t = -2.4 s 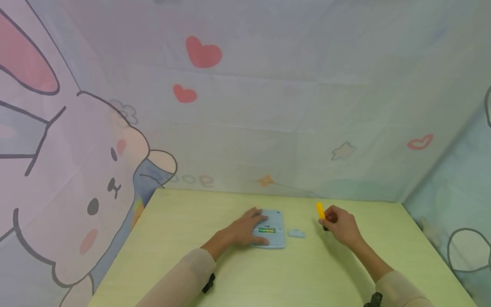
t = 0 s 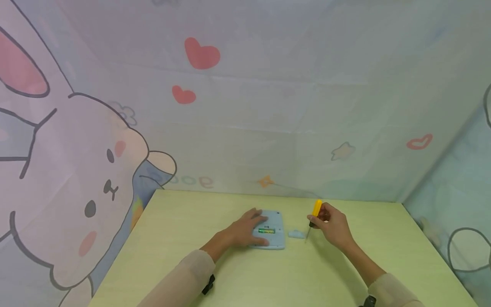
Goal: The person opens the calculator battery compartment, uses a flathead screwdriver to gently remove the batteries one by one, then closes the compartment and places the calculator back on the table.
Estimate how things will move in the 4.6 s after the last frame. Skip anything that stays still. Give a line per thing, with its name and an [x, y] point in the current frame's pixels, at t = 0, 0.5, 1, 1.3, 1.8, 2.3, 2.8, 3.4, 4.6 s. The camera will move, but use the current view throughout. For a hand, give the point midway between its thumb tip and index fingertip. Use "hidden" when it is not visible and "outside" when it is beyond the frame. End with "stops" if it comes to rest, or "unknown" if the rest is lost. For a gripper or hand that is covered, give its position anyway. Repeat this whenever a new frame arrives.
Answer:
yellow-handled screwdriver: [314, 217] [311, 217] [306, 215] [303, 214] [301, 214] [298, 215] [295, 215] [293, 215] [288, 217]
right hand: [305, 212] [303, 212] [298, 210] [295, 209] [292, 209] [290, 210] [288, 210] [285, 210] [280, 212]

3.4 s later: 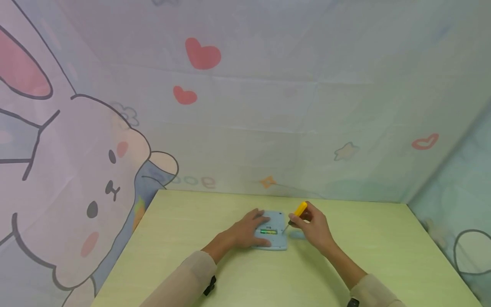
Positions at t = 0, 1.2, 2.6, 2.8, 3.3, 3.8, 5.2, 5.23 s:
yellow-handled screwdriver: [295, 216] [290, 217] [284, 217] [284, 217] [286, 216] [287, 216] [296, 218] [296, 218]
right hand: [287, 211] [283, 212] [276, 214] [274, 214] [276, 214] [277, 214] [284, 214] [284, 214]

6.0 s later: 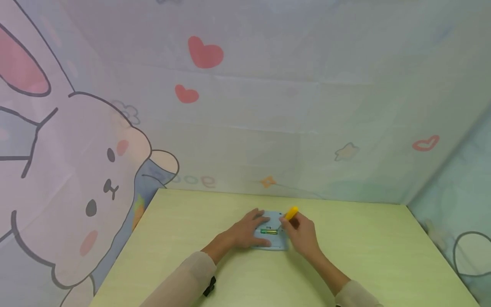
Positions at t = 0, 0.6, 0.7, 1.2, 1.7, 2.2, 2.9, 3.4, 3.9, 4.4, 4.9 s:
yellow-handled screwdriver: [288, 217] [298, 218] [298, 218] [293, 218] [295, 217] [297, 217] [298, 217] [300, 217] [301, 218] [302, 218] [307, 216]
right hand: [278, 215] [286, 213] [286, 213] [283, 214] [284, 214] [285, 215] [286, 214] [289, 215] [293, 215] [294, 216] [297, 214]

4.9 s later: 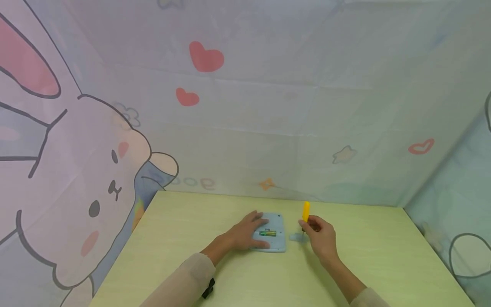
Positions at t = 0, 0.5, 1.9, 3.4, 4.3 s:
yellow-handled screwdriver: [305, 218] [309, 219] [315, 222] [313, 230] [313, 235]
right hand: [296, 216] [300, 216] [308, 218] [306, 224] [306, 230]

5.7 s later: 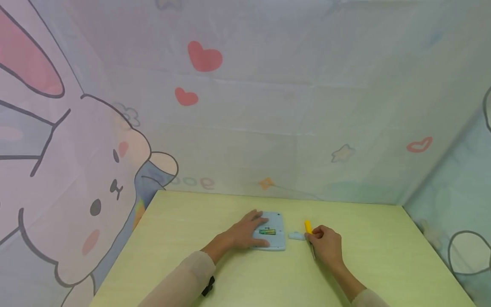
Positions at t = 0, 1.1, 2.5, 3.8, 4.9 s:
right hand: [303, 230] [304, 229] [303, 229] [292, 230] [285, 231]

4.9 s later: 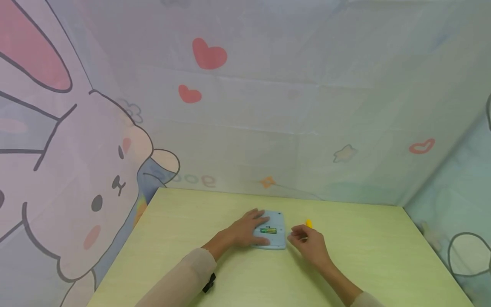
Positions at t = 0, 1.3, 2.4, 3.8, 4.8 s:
right hand: [286, 230] [277, 226] [273, 223] stops

